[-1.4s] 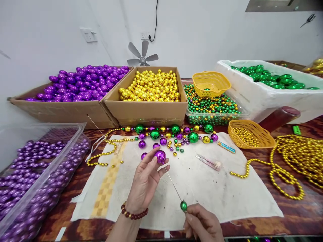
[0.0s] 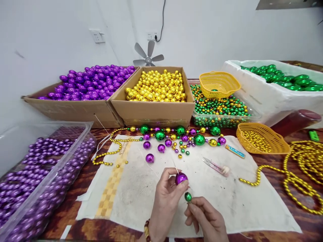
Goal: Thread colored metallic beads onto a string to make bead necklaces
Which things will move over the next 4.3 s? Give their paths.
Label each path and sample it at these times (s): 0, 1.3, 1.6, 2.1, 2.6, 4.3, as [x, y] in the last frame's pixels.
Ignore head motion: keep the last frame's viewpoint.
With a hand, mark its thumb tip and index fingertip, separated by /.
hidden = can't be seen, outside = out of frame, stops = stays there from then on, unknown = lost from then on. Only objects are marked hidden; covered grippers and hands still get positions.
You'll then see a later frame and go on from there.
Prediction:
long beading needle: [181, 179] [196, 178] [195, 179] [189, 183] [189, 182] hidden
small green bead: [188, 197] [201, 199] [202, 199] [200, 207] [200, 204] hidden
large purple bead: [181, 179] [202, 186] [202, 185] [196, 191] [196, 189] hidden
small gold bead: [180, 156] [185, 157] [186, 151] [185, 157] [187, 158] [131, 178]
left hand: [185, 181]/[182, 174] [182, 159]/[187, 156] [183, 154]/[184, 153] [179, 156]/[180, 153] [182, 158]/[182, 152] [133, 177]/[134, 177]
right hand: [190, 204]/[187, 210] [205, 205]/[200, 212] [206, 204]/[204, 216] [205, 211]/[203, 224] [203, 207]/[201, 220] unknown

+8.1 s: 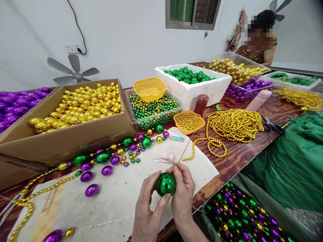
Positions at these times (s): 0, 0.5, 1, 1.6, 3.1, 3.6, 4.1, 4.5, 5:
long beading needle: [186, 148] [162, 180] [148, 191] [145, 190] hidden hidden hidden [140, 186] [148, 183]
large green bead: [166, 184] [138, 167] [123, 163] [121, 162] [116, 187] [113, 179] [128, 185] [134, 187] [151, 187]
left hand: [167, 193]/[162, 173] [133, 173]/[131, 159] [112, 163]/[115, 152] [110, 162]/[116, 152] [103, 196]/[107, 175] [97, 185]/[105, 167] [126, 188]/[127, 171] [132, 186]/[134, 175] [119, 170]/[124, 162]
right hand: [176, 168]/[174, 166] [168, 200]/[164, 200] [160, 216]/[154, 215] [157, 213]/[151, 213] unknown

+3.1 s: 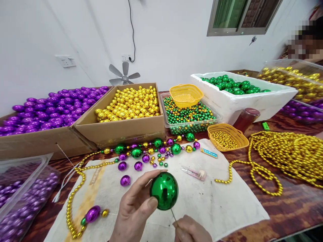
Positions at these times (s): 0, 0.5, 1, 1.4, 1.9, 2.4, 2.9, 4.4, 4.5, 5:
long beading needle: hidden hidden hidden [171, 192] [179, 192] [178, 192] [177, 192] [171, 198] stops
large green bead: [164, 191] [157, 180] [169, 191] [170, 193] [181, 197] [180, 198] [180, 199] [178, 209] stops
small purple bead: [155, 165] [155, 165] [155, 165] [155, 165] [155, 165] hidden hidden [155, 173] stops
left hand: [153, 196]/[155, 174] [145, 181]/[150, 164] [169, 194]/[167, 175] [169, 192]/[169, 179] [151, 168]/[154, 161] [151, 166]/[154, 162] [158, 166]/[159, 162] [153, 170]/[159, 168] stops

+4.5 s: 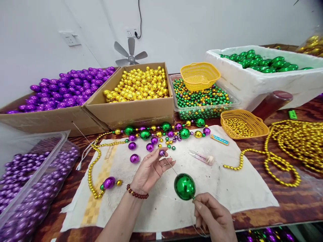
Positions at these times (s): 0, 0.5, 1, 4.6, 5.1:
large green bead: [185, 187] [183, 187] [178, 179] [126, 185] [126, 185]
left hand: [160, 151]/[166, 148] [159, 150]/[165, 147] [182, 159]/[186, 164] [166, 162]/[162, 146] [165, 164]/[163, 150]
right hand: [196, 199]/[195, 209] [195, 198]/[194, 209] [192, 186]/[189, 186] unknown

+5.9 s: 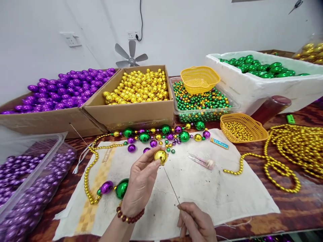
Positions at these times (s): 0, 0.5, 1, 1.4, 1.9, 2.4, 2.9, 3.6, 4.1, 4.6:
long beading needle: [172, 185] [176, 187] [175, 185] [172, 185] [172, 187] [177, 182] [186, 163] [195, 143] [202, 141] [137, 129]
large gold bead: [160, 157] [171, 168] [167, 165] [165, 163] [165, 168] [171, 160] [175, 151] [177, 187] [204, 209] [134, 150]
medium purple bead: [142, 160] [142, 160] [142, 160] [142, 160] [142, 160] [142, 160] [294, 190] [198, 169] [199, 169] [148, 154]
left hand: [159, 160]/[159, 146] [172, 175]/[168, 159] [166, 170]/[165, 155] [164, 166]/[163, 153] [168, 172]/[161, 158] [177, 159]/[175, 152] [180, 149]/[178, 143] [185, 190]/[183, 180] [206, 208]/[211, 208] [134, 151]/[136, 143]
right hand: [184, 210]/[177, 211] [181, 204]/[175, 205] [181, 202]/[175, 204] [178, 202]/[171, 205] [178, 200]/[171, 203] [189, 198]/[184, 202] [263, 194]/[256, 192] [198, 157]/[195, 159] [202, 158]/[199, 159] [149, 144]/[146, 147]

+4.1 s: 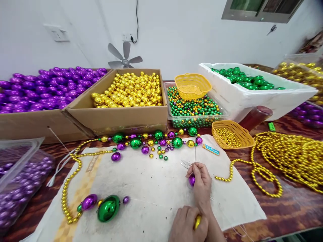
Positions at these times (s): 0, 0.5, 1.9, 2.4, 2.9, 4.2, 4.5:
long beading needle: [195, 149] [129, 136] [170, 189] [165, 194] [161, 198] [174, 172] [174, 177]
large gold bead: [197, 222] [124, 158] [153, 173] [149, 170] [149, 171] [177, 184] [178, 188]
medium purple bead: [192, 179] [140, 164] [135, 159] stops
left hand: [198, 220]/[204, 220] [124, 160]/[127, 150] [151, 177]/[153, 164] [145, 174]/[146, 162] [145, 173]/[147, 162] [148, 170]/[151, 160] [144, 155]/[146, 156]
right hand: [195, 166]/[192, 168] [141, 152]/[137, 156] [177, 214]/[171, 217] unknown

